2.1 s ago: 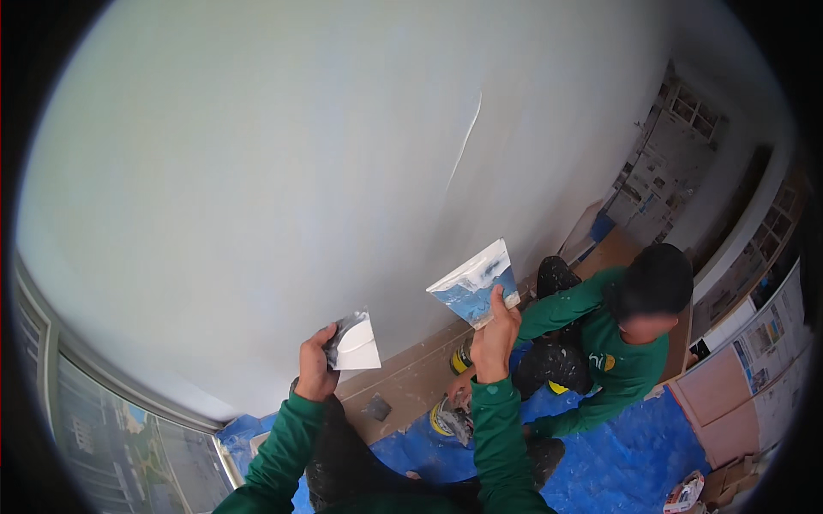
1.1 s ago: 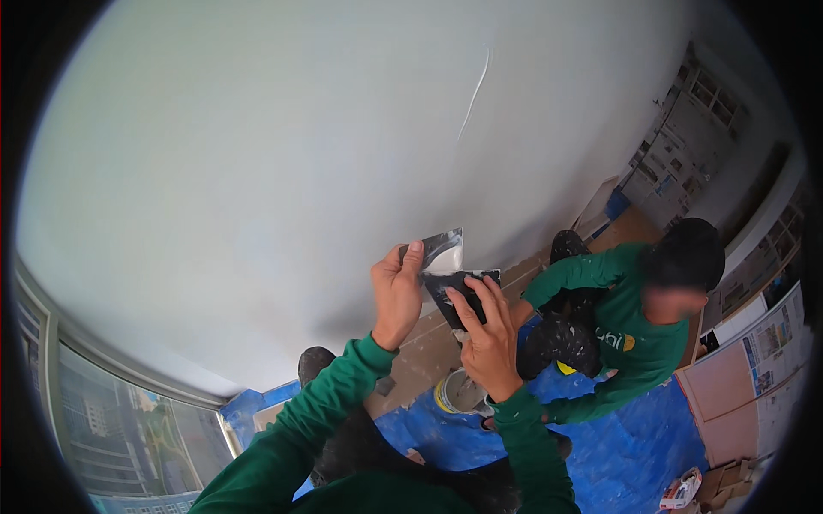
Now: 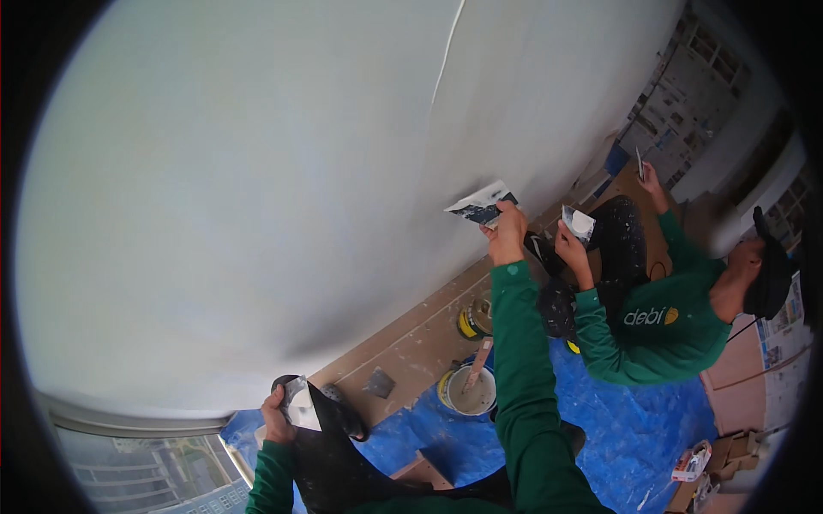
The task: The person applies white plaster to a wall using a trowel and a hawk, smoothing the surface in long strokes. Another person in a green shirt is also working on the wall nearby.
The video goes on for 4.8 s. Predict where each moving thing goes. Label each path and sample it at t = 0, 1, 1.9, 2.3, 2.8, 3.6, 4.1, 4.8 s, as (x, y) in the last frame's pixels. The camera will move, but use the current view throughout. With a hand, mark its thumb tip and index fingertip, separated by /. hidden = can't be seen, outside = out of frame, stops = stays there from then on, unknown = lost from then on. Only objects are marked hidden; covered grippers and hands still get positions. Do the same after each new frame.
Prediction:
wide dark plastering scraper: (484, 206) (515, 51) (454, 270) (437, 246) (485, 91) (490, 322) (453, 353) (470, 226)
small steel plaster-holding blade: (300, 405) (312, 400) (314, 405) (314, 404) (314, 405) (335, 375) (411, 346) (318, 416)
left hand: (277, 384)/(293, 382) (292, 386)/(304, 383) (295, 389)/(309, 389) (295, 389)/(308, 388) (297, 389)/(309, 387) (305, 359)/(324, 356) (368, 323)/(386, 334) (283, 397)/(303, 396)
right hand: (498, 198)/(496, 196) (545, 25)/(542, 27) (467, 269)/(467, 265) (455, 236)/(455, 233) (521, 67)/(518, 64) (522, 335)/(512, 312) (452, 380)/(455, 351) (472, 229)/(465, 228)

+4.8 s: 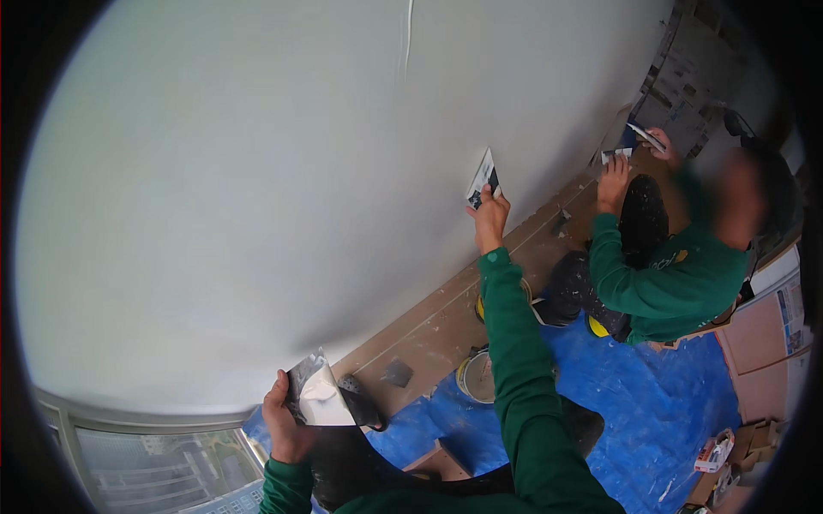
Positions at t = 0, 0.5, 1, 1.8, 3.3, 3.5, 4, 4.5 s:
wide dark plastering scraper: (484, 180) (431, 281) (467, 350) (458, 442) (407, 239) (397, 220) (417, 240) (416, 102)
small steel plaster-holding blade: (318, 392) (307, 387) (361, 294) (420, 388) (306, 399) (308, 400) (310, 400) (317, 392)
left hand: (278, 370)/(301, 369) (269, 370)/(291, 366) (324, 307)/(343, 284) (388, 360)/(409, 367) (290, 382)/(304, 378) (289, 381)/(303, 377) (290, 379)/(304, 377) (295, 375)/(309, 373)
right hand: (486, 183)/(479, 183) (436, 285)/(430, 282) (518, 356)/(499, 333) (457, 460)/(465, 427) (428, 234)/(423, 226) (411, 200)/(409, 201) (427, 235)/(433, 230) (433, 75)/(432, 75)

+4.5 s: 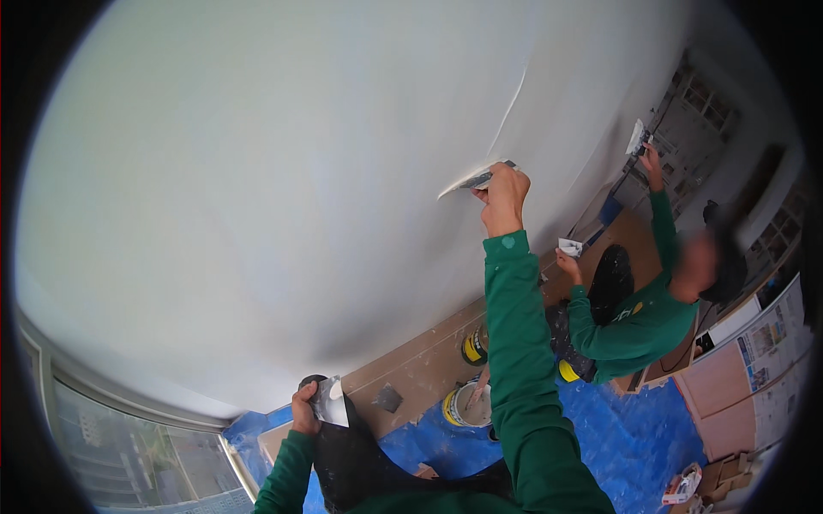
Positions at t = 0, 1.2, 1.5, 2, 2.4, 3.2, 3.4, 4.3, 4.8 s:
wide dark plastering scraper: (475, 180) (479, 295) (477, 255) (425, 294) (445, 260) (501, 32) (506, 50) (548, 355) (486, 381)
small steel plaster-holding blade: (329, 401) (328, 402) (326, 402) (325, 403) (325, 403) (338, 399) (343, 393) (484, 345) (441, 343)
left hand: (311, 383)/(323, 383) (309, 383)/(320, 383) (309, 383)/(322, 382) (308, 383)/(319, 384) (309, 384)/(322, 382) (320, 381)/(330, 379) (327, 376)/(335, 376) (453, 327)/(467, 331) (401, 329)/(412, 330)
right hand: (492, 165)/(488, 163) (490, 295)/(483, 297) (478, 262)/(476, 259) (429, 295)/(430, 291) (455, 256)/(454, 248) (535, 6)/(525, 9) (528, 51)/(521, 51) (564, 376)/(558, 358) (494, 388)/(494, 369)

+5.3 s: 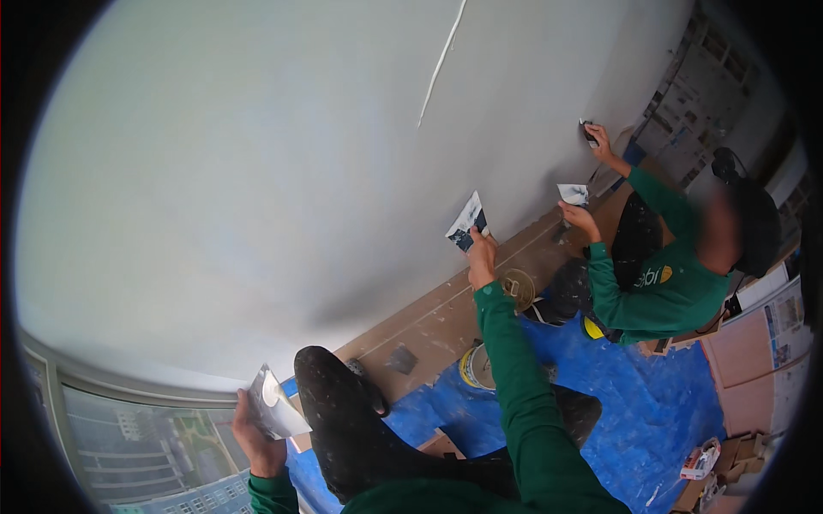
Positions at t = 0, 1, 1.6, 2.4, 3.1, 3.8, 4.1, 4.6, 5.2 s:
wide dark plastering scraper: (468, 222) (502, 344) (560, 361) (563, 403) (513, 392) (482, 379) (482, 379) (490, 377) (510, 391)
small steel plaster-holding blade: (275, 405) (471, 298) (501, 365) (508, 346) (495, 348) (502, 368) (504, 368) (500, 345) (478, 375)
wooden stirring stick: (503, 339) (503, 339) (503, 339) (497, 343) (485, 352) (490, 355) (488, 355) (485, 325) (509, 337)
left hand: (239, 392)/(257, 382) (447, 310)/(458, 296) (489, 355)/(485, 360) (502, 343)/(502, 339) (490, 350)/(491, 345) (503, 372)/(506, 361) (509, 369)/(512, 357) (496, 343)/(495, 339) (477, 354)/(489, 354)
right hand: (470, 230)/(465, 228) (532, 353)/(523, 338) (578, 366)/(573, 358) (581, 406)/(575, 398) (527, 393)/(524, 392) (498, 379)/(492, 380) (496, 382)/(491, 378) (504, 377)/(500, 370) (507, 410)/(508, 399)

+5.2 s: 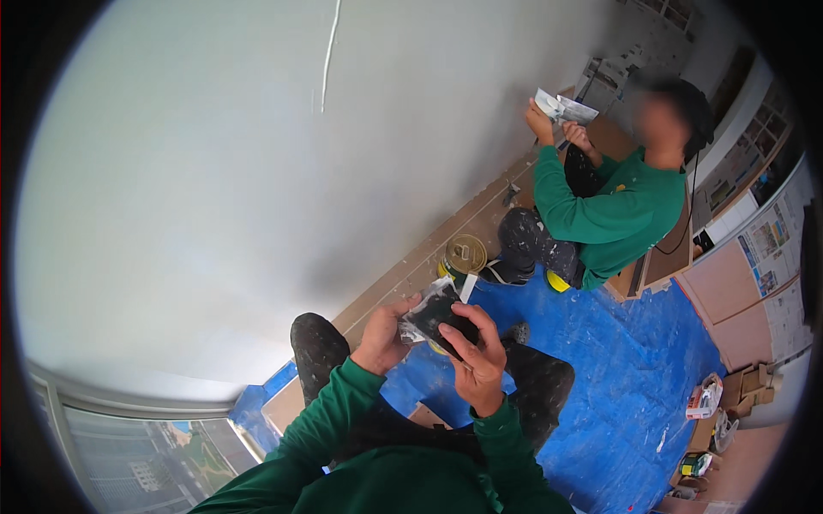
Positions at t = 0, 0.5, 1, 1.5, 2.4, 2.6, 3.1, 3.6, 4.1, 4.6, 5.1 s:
wide dark plastering scraper: (444, 317) (435, 326) (450, 300) (381, 335) (383, 318) (384, 265) (318, 271) (341, 286) (361, 279) (364, 234) (317, 207)
small steel plaster-holding blade: (419, 317) (394, 313) (390, 303) (334, 305) (301, 296) (268, 275) (248, 278) (217, 236) (222, 333) (238, 382) (238, 429)
left hand: (413, 294)/(428, 295) (366, 299)/(381, 291) (352, 288)/(378, 284) (296, 295)/(312, 290) (269, 281)/(290, 277) (229, 260)/(255, 261) (218, 270)/(243, 263) (177, 255)/(198, 244) (193, 347)/(203, 330) (211, 388)/(221, 373) (216, 438)/(224, 423)
right hand: (448, 342)/(441, 323) (458, 357)/(426, 329) (479, 331)/(477, 292) (389, 352)/(381, 324) (392, 300)/(384, 298) (400, 272)/(392, 259) (360, 295)/(306, 273) (368, 301)/(343, 282) (385, 277)/(371, 269) (372, 243)/(366, 237) (307, 219)/(326, 204)

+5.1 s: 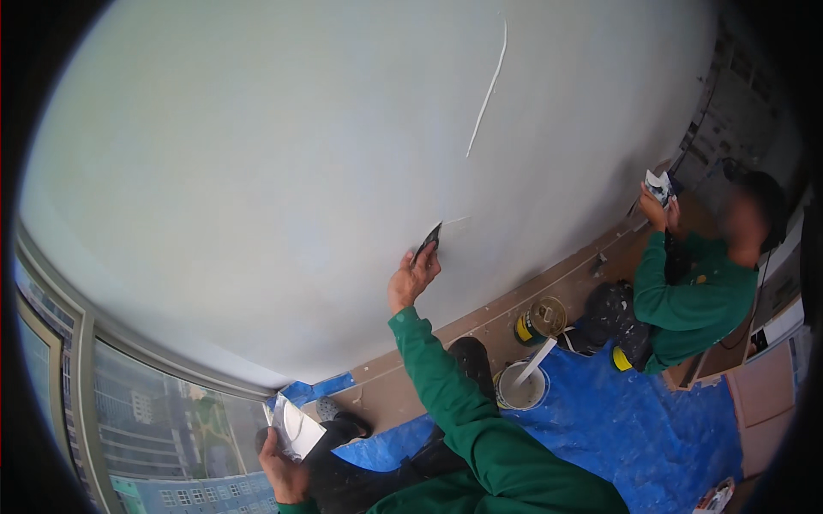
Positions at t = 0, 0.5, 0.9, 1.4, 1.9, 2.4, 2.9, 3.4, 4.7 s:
wide dark plastering scraper: (427, 243) (457, 245) (479, 97) outside (504, 220) (462, 261) (490, 187) (515, 26) (521, 186)
small steel plaster-holding blade: (294, 428) (299, 423) (305, 394) (322, 387) (297, 429) (296, 428) (306, 422) (325, 400) (308, 407)
left hand: (269, 430)/(282, 418) (270, 421)/(284, 409) (277, 392)/(293, 379) (296, 396)/(306, 379) (268, 425)/(283, 415) (265, 425)/(280, 413) (276, 417)/(291, 406) (293, 394)/(313, 382) (275, 400)/(291, 388)
right hand: (415, 252)/(436, 242) (470, 239)/(471, 238) (502, 77)/(491, 76) outside (506, 223)/(506, 221) (464, 261)/(467, 257) (503, 181)/(500, 176) outside (531, 181)/(527, 175)

